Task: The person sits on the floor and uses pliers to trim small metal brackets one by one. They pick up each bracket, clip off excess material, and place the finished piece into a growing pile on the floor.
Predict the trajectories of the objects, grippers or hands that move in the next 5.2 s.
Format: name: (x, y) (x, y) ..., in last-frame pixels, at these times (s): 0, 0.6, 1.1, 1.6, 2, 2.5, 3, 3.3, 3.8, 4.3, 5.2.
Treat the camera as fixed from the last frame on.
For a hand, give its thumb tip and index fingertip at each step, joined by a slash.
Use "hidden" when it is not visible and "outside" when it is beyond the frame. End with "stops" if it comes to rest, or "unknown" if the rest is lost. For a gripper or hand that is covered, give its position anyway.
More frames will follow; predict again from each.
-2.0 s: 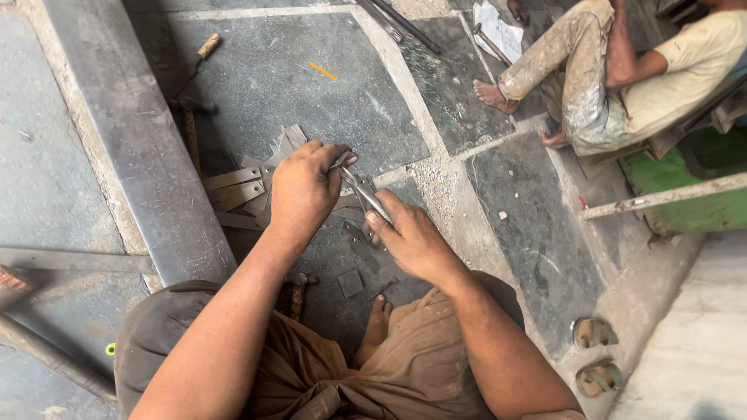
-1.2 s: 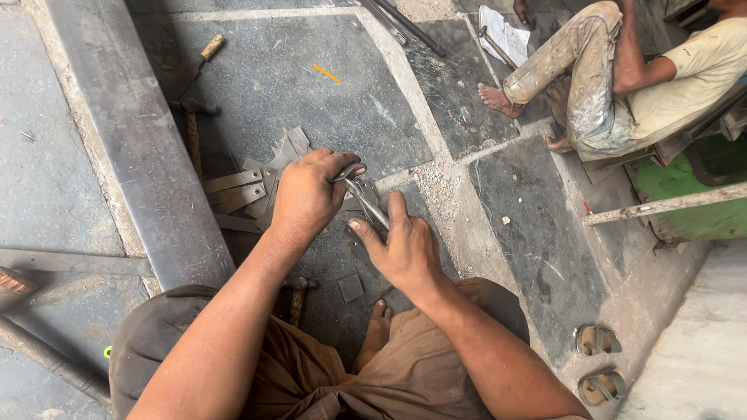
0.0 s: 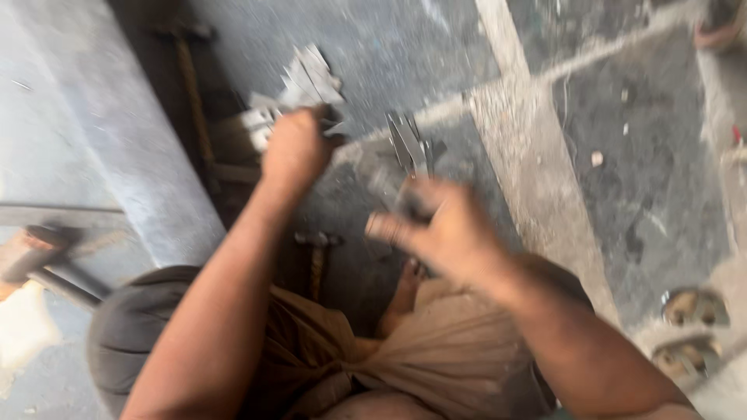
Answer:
steel pliers: (399, 196) (548, 162) (512, 134) (480, 111) (420, 126) (323, 163) (305, 149) (314, 151) (274, 217) (351, 170) (456, 107)
flat metal bracket: hidden hidden hidden (362, 136) (302, 113) (275, 103) (253, 93) (266, 102) (252, 160) (275, 104) hidden
left hand: (346, 136)/(333, 114) (362, 177)/(371, 160) (383, 161)/(382, 150) (363, 144)/(360, 125) (327, 118)/(327, 100) (306, 102)/(309, 82) (283, 84)/(288, 68) (294, 96)/(297, 79) (309, 137)/(305, 119) (301, 106)/(289, 91) (383, 190)/(373, 177)
right hand: (376, 229)/(394, 208) (535, 175)/(522, 154) (509, 181)/(502, 182) (476, 121)/(475, 158) (403, 150)/(413, 142) (321, 182)/(323, 186) (301, 160)/(301, 148) (306, 164)/(314, 147) (255, 249)/(288, 256) (348, 185)/(377, 181) (471, 143)/(468, 148)

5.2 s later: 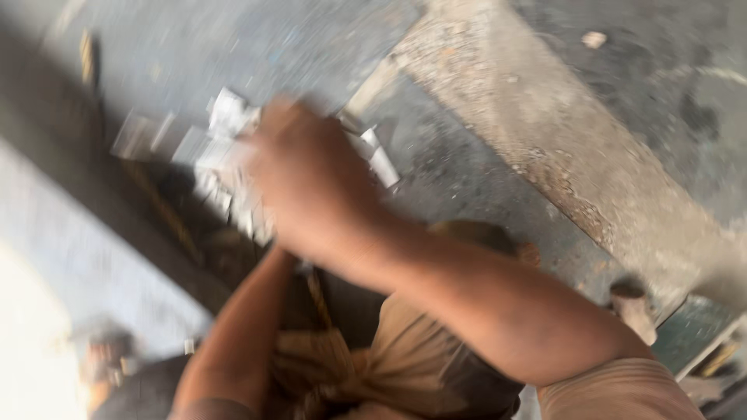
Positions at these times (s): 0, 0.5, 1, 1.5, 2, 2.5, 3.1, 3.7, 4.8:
steel pliers: (204, 149) (182, 193) (246, 99) (260, 126) (173, 225) (149, 220) (175, 232) (188, 256) (290, 113)
flat metal bracket: hidden hidden hidden (138, 223) (106, 198) (100, 204) (124, 211) (107, 250) (299, 206)
left hand: (329, 197)/(319, 187) (333, 180)/(328, 168) (285, 188)/(293, 174) (157, 219)/(151, 194) (101, 184)/(140, 199) (89, 192)/(122, 210) (127, 205)/(129, 217) (113, 224)/(122, 227) (310, 217)/(303, 207)
right hand: (254, 172)/(262, 175) (217, 214)/(255, 208) (247, 117)/(284, 127) (244, 145)/(291, 145) (169, 251)/(201, 245) (145, 247)/(182, 241) (160, 261)/(211, 250) (181, 291)/(219, 268) (277, 145)/(317, 132)

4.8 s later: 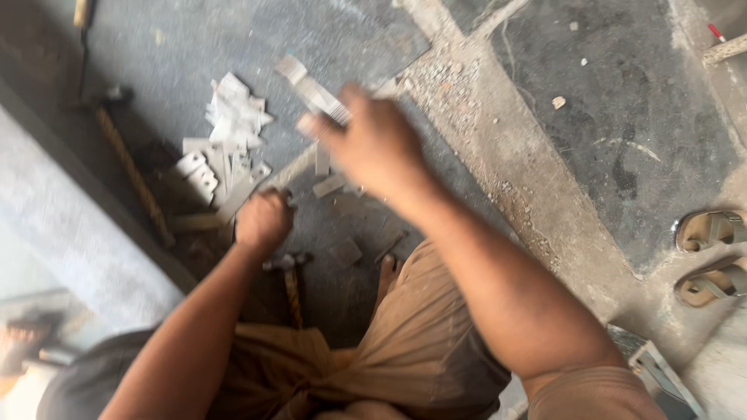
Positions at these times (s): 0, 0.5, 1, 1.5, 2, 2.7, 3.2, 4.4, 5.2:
steel pliers: (324, 103) (269, 142) (302, 80) (259, 117) (202, 138) (188, 160) (162, 173) (240, 139) (233, 185)
flat metal bracket: hidden hidden (274, 143) (172, 126) (151, 116) (121, 118) (111, 128) (143, 131) (184, 123)
left hand: (293, 211)/(287, 201) (339, 183)/(338, 174) (275, 158)/(268, 136) (185, 128)/(207, 137) (168, 100)/(177, 126) (141, 102)/(152, 112) (132, 105)/(143, 134) (159, 105)/(147, 119) (214, 107)/(215, 103)
right hand: (310, 128)/(342, 125) (271, 166)/(311, 163) (291, 96)/(321, 112) (254, 133)/(276, 137) (196, 156)/(226, 161) (185, 175)/(204, 184) (157, 184)/(179, 205) (244, 155)/(267, 156) (240, 183)/(265, 214)

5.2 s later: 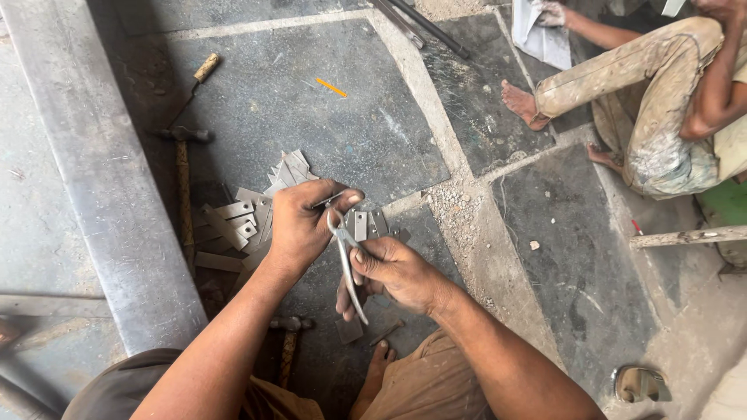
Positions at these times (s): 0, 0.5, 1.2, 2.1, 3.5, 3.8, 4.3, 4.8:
steel pliers: (348, 251) (333, 259) (331, 258) (373, 218) (367, 206) (364, 197) (365, 183) (319, 221)
flat metal bracket: (329, 199) (325, 206) (323, 204) (303, 179) (371, 228) hidden hidden hidden
flat metal bracket: hidden hidden hidden hidden hidden hidden (303, 184) (282, 177)
left hand: (358, 196)/(354, 193) (362, 205)/(353, 199) (360, 208)/(358, 205) (319, 181)/(305, 174) (382, 266)/(378, 238) (356, 269)/(346, 242) (317, 210)/(300, 153) (289, 182)/(288, 171)
right hand: (357, 251)/(360, 277) (348, 253)/(332, 275) (344, 258)/(328, 281) (367, 232)/(378, 221) (367, 232)/(377, 237) (362, 218)/(374, 232) (362, 196)/(367, 195) (315, 234)/(312, 232)

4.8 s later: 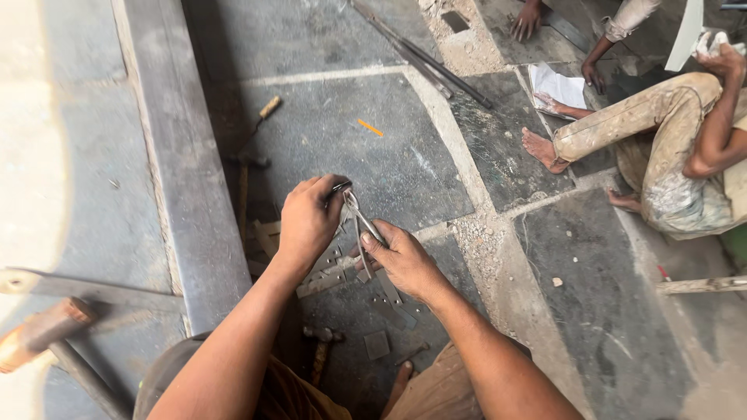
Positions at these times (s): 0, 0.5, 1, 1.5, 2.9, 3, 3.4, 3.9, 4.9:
steel pliers: (364, 228) (342, 219) (351, 222) (359, 226) (417, 236) (411, 236) (400, 230) (394, 228) (367, 219)
flat metal bracket: (340, 187) (324, 181) (334, 188) (339, 189) hidden hidden hidden hidden hidden
left hand: (345, 191)/(345, 182) (326, 184)/(328, 175) (327, 189)/(335, 177) (340, 189)/(340, 173) (353, 284)/(347, 267) (361, 274)/(356, 259) (372, 276)/(363, 271) (363, 309)/(360, 275) (351, 188)/(342, 186)
right hand: (361, 237)/(356, 238) (341, 222)/(339, 236) (342, 230)/(349, 238) (340, 237)/(359, 236) (411, 248)/(427, 247) (400, 248)/(422, 241) (401, 251)/(414, 251) (392, 250)/(410, 247) (362, 233)/(359, 232)

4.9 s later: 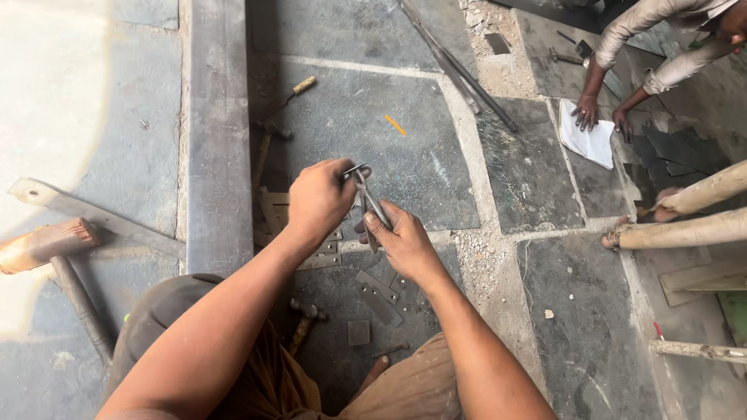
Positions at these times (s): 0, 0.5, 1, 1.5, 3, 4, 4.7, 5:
steel pliers: (371, 204) (367, 202) (364, 201) (370, 207) (455, 212) (434, 189) (424, 199) (395, 200)
flat metal bracket: hidden hidden hidden hidden hidden (374, 275) (320, 189) (330, 160)
left hand: (362, 170)/(354, 167) (361, 171)/(351, 169) (367, 171)/(345, 169) (362, 170)/(353, 166) (353, 285)/(348, 272) (365, 262)/(372, 262) (324, 175)/(324, 162) (343, 165)/(346, 145)
right hand: (364, 216)/(361, 216) (361, 205)/(359, 219) (361, 205)/(358, 219) (345, 219)/(367, 221) (448, 213)/(451, 237) (428, 196)/(431, 214) (414, 205)/(420, 223) (384, 207)/(386, 216)

